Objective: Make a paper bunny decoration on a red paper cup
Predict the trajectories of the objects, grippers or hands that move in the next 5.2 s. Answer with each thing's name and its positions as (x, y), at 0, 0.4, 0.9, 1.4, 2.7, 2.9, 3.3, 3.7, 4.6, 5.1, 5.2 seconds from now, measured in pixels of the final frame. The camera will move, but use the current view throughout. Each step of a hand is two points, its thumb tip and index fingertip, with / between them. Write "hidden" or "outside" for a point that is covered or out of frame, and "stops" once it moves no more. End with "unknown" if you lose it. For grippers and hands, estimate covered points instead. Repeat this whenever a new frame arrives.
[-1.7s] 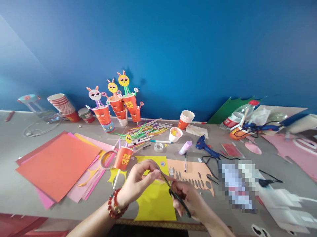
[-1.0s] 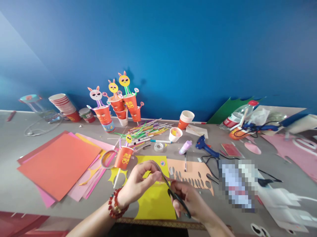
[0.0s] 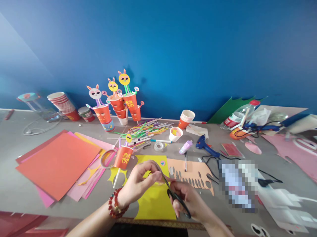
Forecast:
black-handled scissors: (171, 192) (172, 192) (172, 192) (172, 192) (197, 173) (201, 167) (180, 166) (164, 159) (167, 160) (164, 161) (164, 161)
small pink paper paw cutout: (157, 175) (157, 175) (157, 175) (157, 174) (145, 171) (146, 173) (147, 171) (149, 172) (153, 173) hidden hidden
left hand: (161, 171)/(157, 180) (161, 172)/(157, 181) (161, 172)/(158, 180) (160, 172)/(157, 180) (147, 169)/(147, 174) (147, 171)/(147, 177) (149, 169)/(147, 174) (157, 171)/(154, 173) (152, 171)/(156, 168) (153, 175)/(159, 180) (153, 176)/(159, 181)
right hand: (174, 206)/(175, 200) (174, 206)/(175, 199) (174, 204)/(176, 199) (172, 203)/(177, 199) (188, 181)/(190, 176) (200, 171)/(199, 166) (180, 171)/(183, 172) (167, 161)/(168, 159) (171, 163)/(173, 163) (167, 164)/(163, 164) (167, 164)/(163, 164)

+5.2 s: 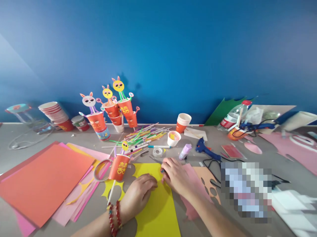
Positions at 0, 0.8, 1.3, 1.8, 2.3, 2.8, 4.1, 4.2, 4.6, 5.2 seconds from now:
large roll of double-sided tape: (103, 170) (103, 170) (103, 170) (104, 162) (97, 164) (149, 178) (155, 179) (154, 176) (155, 166) (149, 170)
small pink paper paw cutout: hidden hidden (155, 177) (149, 181) stops
left hand: (152, 186)/(158, 191) (149, 179)/(157, 176) (150, 184)/(153, 186) (110, 158)/(115, 158) (88, 159)/(94, 156) (143, 167)/(150, 163) (148, 171)/(151, 171) (148, 172)/(149, 164) (154, 179)/(158, 181) (156, 180)/(156, 186)
right hand: (167, 171)/(162, 172) (159, 173)/(155, 175) (158, 175)/(157, 178) (162, 171)/(161, 175) (161, 172)/(161, 177) (162, 197)/(156, 168) (164, 184)/(161, 184) (160, 183)/(159, 185) (159, 183)/(159, 181) (162, 177)/(161, 179)

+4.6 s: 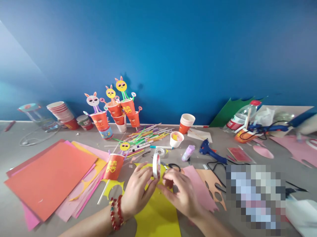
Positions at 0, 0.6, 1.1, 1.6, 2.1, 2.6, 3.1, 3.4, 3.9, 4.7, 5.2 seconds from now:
large roll of double-sided tape: (157, 167) (150, 170) (151, 170) (150, 169) (150, 170) (150, 170) (151, 172) (149, 170) (143, 164) (150, 172) (150, 171)
left hand: (155, 179)/(159, 182) (158, 180)/(157, 187) (158, 181)/(158, 183) (154, 180)/(157, 183) (154, 180)/(156, 184) (154, 180)/(156, 184) (153, 181)/(156, 188) (146, 171)/(150, 178) (148, 172)/(148, 176) (152, 182)/(154, 184) (152, 180)/(154, 183)
right hand: (160, 184)/(160, 182) (164, 178)/(162, 180) (163, 178)/(162, 176) (160, 182)/(160, 177) (161, 180)/(161, 182) (161, 180)/(160, 183) (160, 181)/(160, 185) (164, 180)/(163, 183) (160, 175)/(159, 178) (162, 175)/(159, 178) (164, 176)/(159, 180)

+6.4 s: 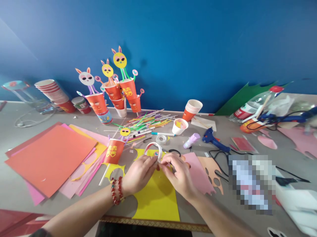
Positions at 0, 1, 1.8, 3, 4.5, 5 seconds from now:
large roll of double-sided tape: (153, 153) (153, 155) (143, 146) (113, 136) (82, 153) (82, 153)
left hand: (156, 165)/(160, 165) (155, 163)/(159, 165) (145, 152)/(148, 159) (113, 153)/(119, 151) (156, 167)/(155, 172) (155, 165)/(153, 173)
right hand: (164, 163)/(162, 165) (161, 165)/(159, 165) (154, 165)/(153, 169) (153, 166)/(149, 163) (159, 163)/(158, 161) (157, 166)/(155, 164)

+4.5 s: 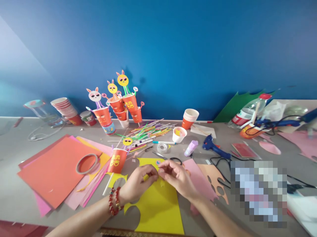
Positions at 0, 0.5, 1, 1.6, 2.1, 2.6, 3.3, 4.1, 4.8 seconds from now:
left hand: (157, 175)/(156, 180) (156, 173)/(154, 181) (156, 173)/(153, 179) (154, 173)/(153, 179) (153, 176)/(154, 180) (153, 175)/(154, 180) (155, 174)/(154, 179) (154, 174)/(152, 176) (121, 160)/(115, 146)
right hand: (159, 171)/(159, 169) (158, 174)/(156, 172) (158, 175)/(157, 169) (160, 173)/(158, 175) (160, 174)/(157, 178) (161, 174)/(159, 178) (161, 174)/(158, 174) (160, 172)/(162, 175) (162, 169)/(164, 173)

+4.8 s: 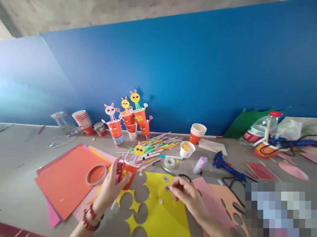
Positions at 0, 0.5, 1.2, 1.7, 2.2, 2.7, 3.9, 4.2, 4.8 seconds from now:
red paper cup with yellow bunny: (127, 174) (160, 188) (160, 192) (160, 193) (160, 194) (161, 195) (148, 177) (149, 178) (152, 181)
small pink paper paw cutout: (168, 188) (183, 176) (179, 176) (178, 176) (178, 176) (179, 177) (163, 157) (164, 161) (166, 162)
left hand: (130, 172)/(124, 158) (163, 189)/(157, 167) (165, 191)/(157, 172) (165, 194)/(156, 172) (166, 195)/(157, 173) (166, 196)/(156, 174) (152, 175)/(145, 164) (153, 177)/(144, 160) (154, 176)/(146, 160)
right hand: (171, 185)/(173, 190) (187, 175)/(191, 182) (181, 174)/(185, 180) (180, 174)/(184, 181) (178, 175)/(184, 180) (180, 175)/(184, 174) (179, 174)/(178, 176) (171, 181)/(168, 181) (172, 176)/(171, 179)

